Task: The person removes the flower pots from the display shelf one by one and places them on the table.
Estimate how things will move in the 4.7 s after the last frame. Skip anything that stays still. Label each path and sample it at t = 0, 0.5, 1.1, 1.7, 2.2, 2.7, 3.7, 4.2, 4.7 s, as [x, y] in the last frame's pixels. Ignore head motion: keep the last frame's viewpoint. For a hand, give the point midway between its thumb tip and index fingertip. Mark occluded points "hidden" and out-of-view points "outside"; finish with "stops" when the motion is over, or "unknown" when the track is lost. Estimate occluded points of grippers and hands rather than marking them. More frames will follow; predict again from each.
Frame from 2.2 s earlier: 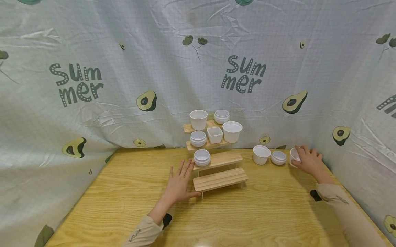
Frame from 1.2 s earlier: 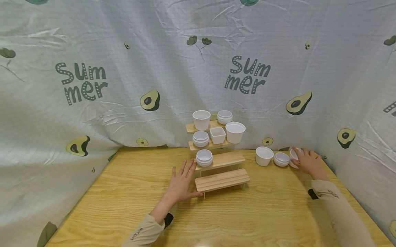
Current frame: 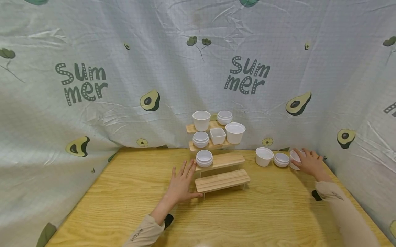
right hand: [290, 155] [291, 156] [279, 162] [261, 165] [244, 165] [228, 166] [205, 160] [199, 160] [195, 159]

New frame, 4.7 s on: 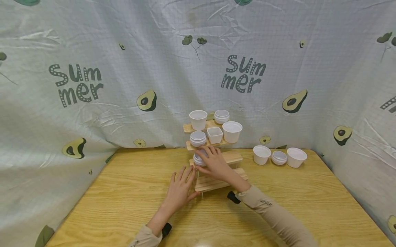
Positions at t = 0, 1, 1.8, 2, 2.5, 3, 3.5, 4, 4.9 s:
small white ribbed flower pot: [200, 158] [203, 159] [213, 164] [216, 165] [231, 170] [243, 170] [253, 168] [259, 168] [262, 168]
right hand: [192, 159] [194, 160] [204, 166] [207, 167] [222, 171] [235, 171] [245, 169] [252, 168] [254, 167]

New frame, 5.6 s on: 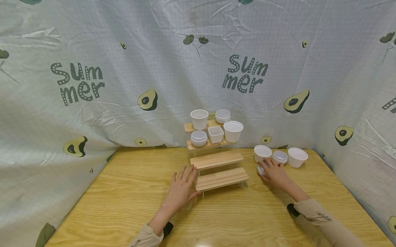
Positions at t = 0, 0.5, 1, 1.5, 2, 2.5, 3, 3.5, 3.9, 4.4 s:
white round tapered flower pot: [233, 131] [233, 131] [233, 131] [233, 131] [233, 131] [233, 131] [232, 132] [232, 132] [234, 133] [238, 137]
right hand: [256, 169] [256, 168] [251, 166] [246, 162] [239, 144] [231, 130] [226, 128] [226, 129] [227, 130] [232, 136]

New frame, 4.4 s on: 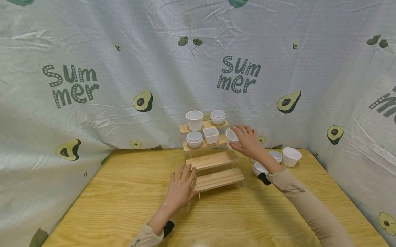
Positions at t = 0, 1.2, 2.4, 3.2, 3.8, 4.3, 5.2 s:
white round tapered flower pot: [233, 137] [252, 163] [278, 175] [280, 171] [277, 169] stops
right hand: [227, 136] [244, 162] [269, 171] [272, 167] [269, 165] stops

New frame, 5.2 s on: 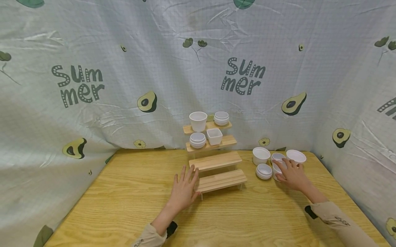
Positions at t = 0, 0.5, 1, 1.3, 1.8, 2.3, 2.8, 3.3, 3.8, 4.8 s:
white square flower pot: [214, 137] [214, 137] [214, 137] [214, 137] [214, 137] [214, 137] [214, 137] [214, 137] [214, 138] [230, 148]
right hand: [272, 168] [265, 165] [254, 161] [242, 156] [225, 152] [207, 145] [196, 141] [206, 138] [209, 136] [223, 146]

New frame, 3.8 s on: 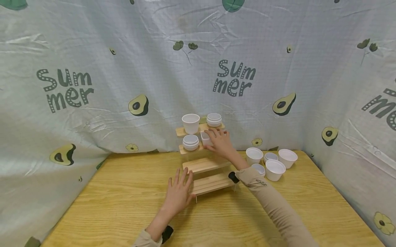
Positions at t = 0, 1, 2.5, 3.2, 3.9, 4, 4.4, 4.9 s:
white square flower pot: [207, 139] [223, 149] [249, 167] [263, 174] [278, 176] [278, 175] [285, 175] [292, 171]
right hand: [202, 138] [216, 147] [241, 167] [253, 172] [270, 175] [270, 175] [275, 174] [285, 171]

